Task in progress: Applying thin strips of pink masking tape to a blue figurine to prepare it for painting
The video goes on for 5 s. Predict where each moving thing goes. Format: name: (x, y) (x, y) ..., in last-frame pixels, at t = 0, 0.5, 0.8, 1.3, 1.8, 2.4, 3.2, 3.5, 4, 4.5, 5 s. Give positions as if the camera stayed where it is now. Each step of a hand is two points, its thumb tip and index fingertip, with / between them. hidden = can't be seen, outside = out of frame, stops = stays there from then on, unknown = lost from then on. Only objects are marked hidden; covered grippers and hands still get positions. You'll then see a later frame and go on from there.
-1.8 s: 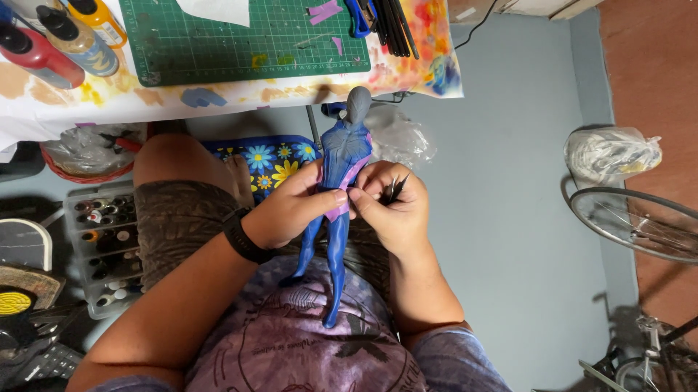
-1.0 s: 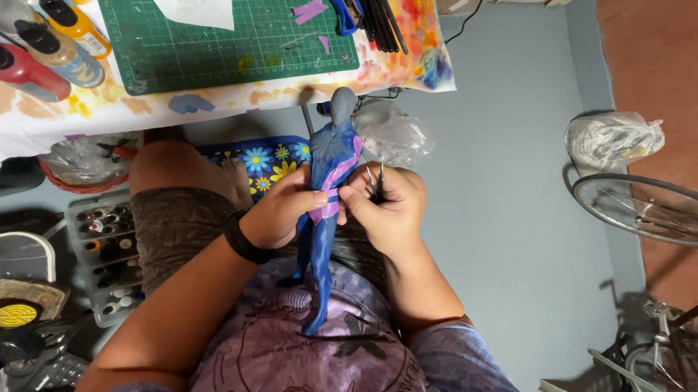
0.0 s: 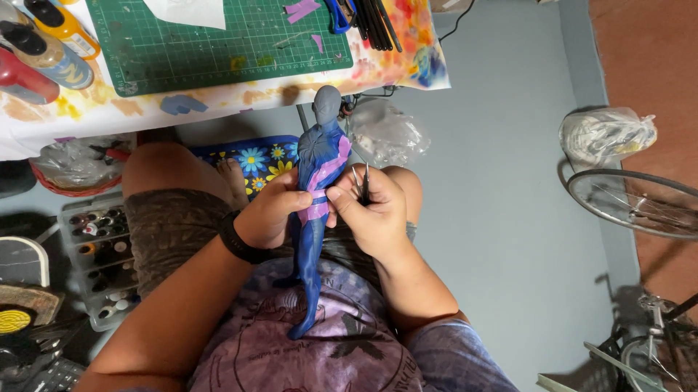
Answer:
blue figurine with gray head: (315, 182) (315, 184) (314, 184) (312, 184) (314, 184) (314, 186) (315, 184) (319, 182) (319, 179) (329, 177) (318, 179)
black tweezers: (363, 185) (362, 191) (362, 191) (358, 190) (359, 190) (361, 189) (358, 182) (360, 179) (357, 175) (366, 167) (358, 174)
left hand: (315, 203)/(330, 179) (314, 206)/(328, 184) (314, 207)/(326, 187) (316, 208)/(326, 187) (318, 207)/(331, 183) (312, 207)/(328, 178) (311, 195)/(330, 172) (315, 191)/(324, 164) (320, 188)/(326, 166) (332, 200)/(323, 171) (318, 188)/(317, 170)
right hand: (329, 189)/(335, 197) (325, 194)/(333, 201) (324, 194)/(331, 203) (325, 193)/(331, 202) (324, 192)/(329, 203) (325, 193)/(333, 199) (328, 188)/(334, 194) (335, 183)/(339, 188) (330, 179)/(335, 184) (350, 180)/(355, 182) (330, 180)/(337, 185)

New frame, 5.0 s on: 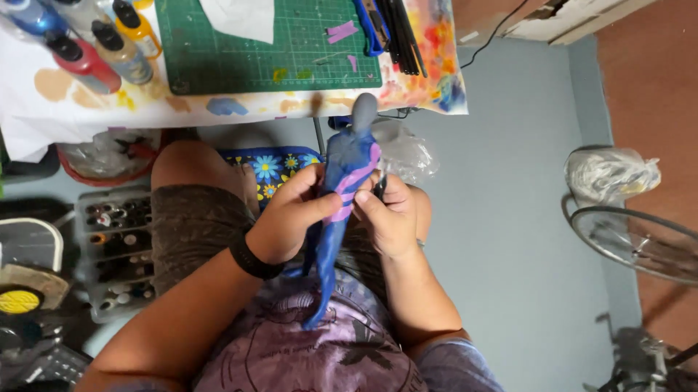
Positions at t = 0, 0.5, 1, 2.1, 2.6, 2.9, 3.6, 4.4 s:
blue figurine with gray head: (342, 187) (329, 181) (325, 175) (334, 178) (334, 179) (339, 180) (341, 174) (345, 169)
black tweezers: (381, 186) (368, 181) (373, 182) (369, 183) (371, 184) (387, 183) (398, 185) (404, 178)
left hand: (343, 196)/(342, 179) (319, 184)/(342, 174) (308, 178)/(342, 185) (328, 176)/(347, 166) (331, 178)/(348, 167) (335, 181)/(350, 175) (330, 171)/(359, 175) (357, 182)/(348, 162)
right hand: (354, 189)/(360, 195) (348, 184)/(342, 183) (351, 181)/(345, 182) (349, 181)/(349, 192) (347, 184)/(349, 196) (354, 179)/(355, 183) (366, 183)/(373, 184) (387, 175)/(380, 172)

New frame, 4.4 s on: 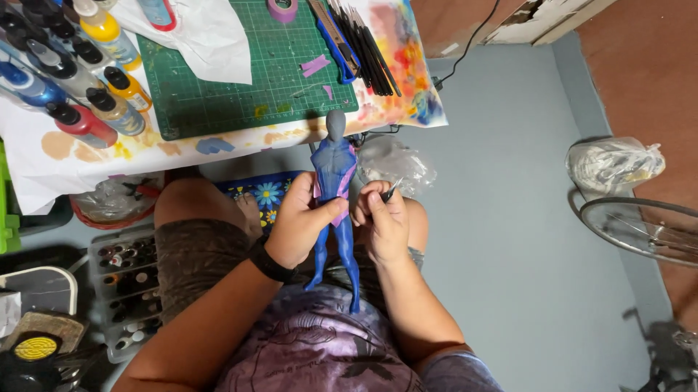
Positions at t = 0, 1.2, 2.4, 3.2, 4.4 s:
blue figurine with gray head: (332, 191) (352, 209) (349, 209) (357, 217) (362, 213)
black tweezers: (389, 193) (391, 204) (396, 226) (392, 265) (394, 261)
wide pink masking tape piece: (317, 187) (332, 206) (329, 209) (338, 210) (340, 209)
left hand: (344, 201)/(333, 183) (354, 229)/(330, 208) (357, 232)/(351, 207) (355, 245)/(339, 217) (358, 241)/(348, 213)
right hand: (373, 192)/(366, 189) (372, 212)/(387, 202) (371, 217)/(376, 211) (384, 242)/(373, 227) (385, 242)/(375, 224)

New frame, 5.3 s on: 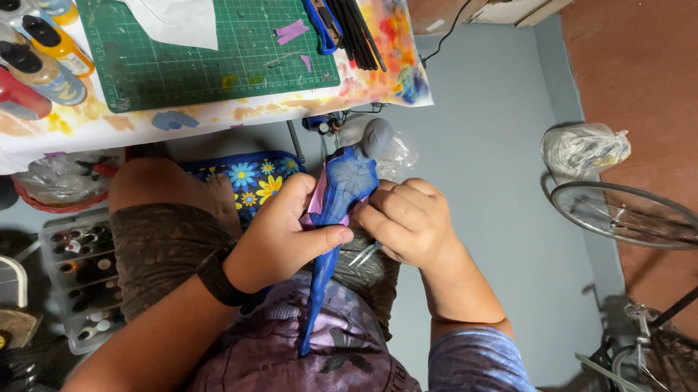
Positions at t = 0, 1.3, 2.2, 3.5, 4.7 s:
blue figurine with gray head: (340, 201) (334, 198) (327, 185) stops
black tweezers: (368, 252) (379, 245) (381, 227) (363, 160) (363, 162)
wide pink masking tape piece: (318, 195) (313, 191) (308, 181) (315, 180) (308, 179)
left hand: (336, 231)/(323, 200) (341, 224)/(334, 196) (335, 213)/(322, 189) (308, 177)/(309, 178) (304, 178)/(306, 181)
right hand: (363, 228)/(358, 214) (360, 216)/(353, 207) (364, 204)/(354, 186) (345, 163)/(339, 154) (348, 164)/(342, 153)

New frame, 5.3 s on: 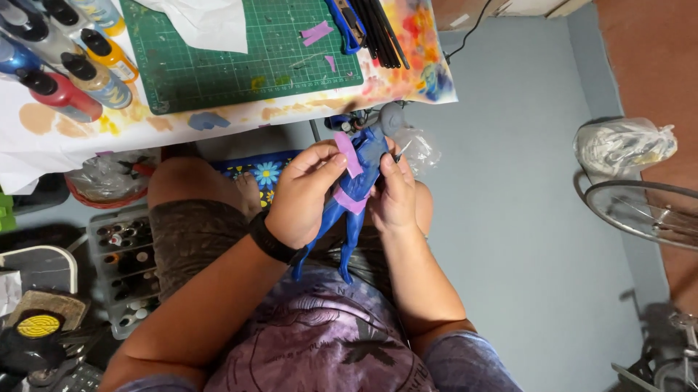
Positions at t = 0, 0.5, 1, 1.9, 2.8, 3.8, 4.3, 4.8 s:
blue figurine with gray head: (359, 180) (364, 184) (371, 187) (367, 182) (361, 172) (316, 151) (313, 142) (335, 167)
black tweezers: (398, 155) (403, 158) (405, 153) (407, 151) (400, 152) (345, 98) (314, 68) (314, 68)
wide pink masking tape piece: (348, 155) (336, 153) (343, 169) (339, 165) (348, 176) (272, 131) (296, 130) (333, 140)
left hand: (348, 157)/(348, 157) (332, 157)/(332, 154) (338, 169)/(340, 170) (340, 170)/(333, 163) (343, 169)/(344, 167) (304, 191)/(262, 124) (298, 177)/(286, 120) (318, 189)/(320, 133)
right hand: (386, 156)/(376, 143) (391, 160)/(381, 149) (397, 156)/(370, 134) (398, 156)/(384, 147) (391, 151)/(380, 141) (326, 92)/(332, 89) (387, 97)/(393, 78) (337, 142)/(333, 131)

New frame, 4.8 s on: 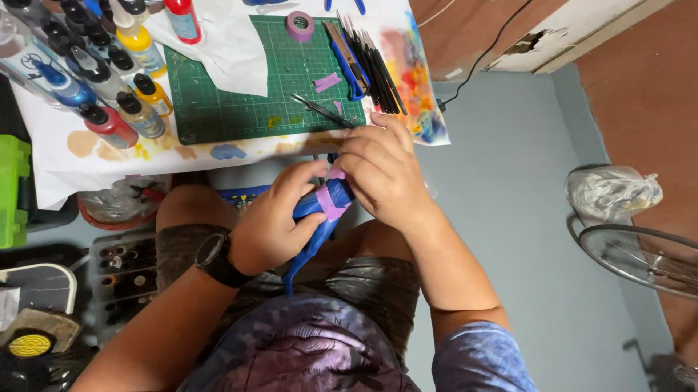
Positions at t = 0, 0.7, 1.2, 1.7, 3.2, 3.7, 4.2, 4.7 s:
blue figurine with gray head: (336, 196) (345, 188) (351, 181) (348, 191) (342, 229) (344, 188) (350, 176) (348, 178)
wide pink masking tape piece: (336, 172) (429, 92) (425, 98) (429, 117) (335, 183) (394, 143) (425, 192) (401, 190)
left hand: (320, 216)/(324, 166) (326, 213)/(346, 182) (328, 217)/(349, 191) (321, 232)/(340, 187) (325, 209)/(335, 257) (322, 215)/(338, 197) (357, 184)/(363, 160) (363, 197)/(364, 161)
right hand: (339, 174)/(336, 164) (387, 171)/(435, 106) (382, 171)/(425, 110) (357, 183)/(432, 120) (346, 244)/(335, 179) (344, 215)/(402, 141) (417, 200)/(428, 189) (392, 194)/(402, 194)

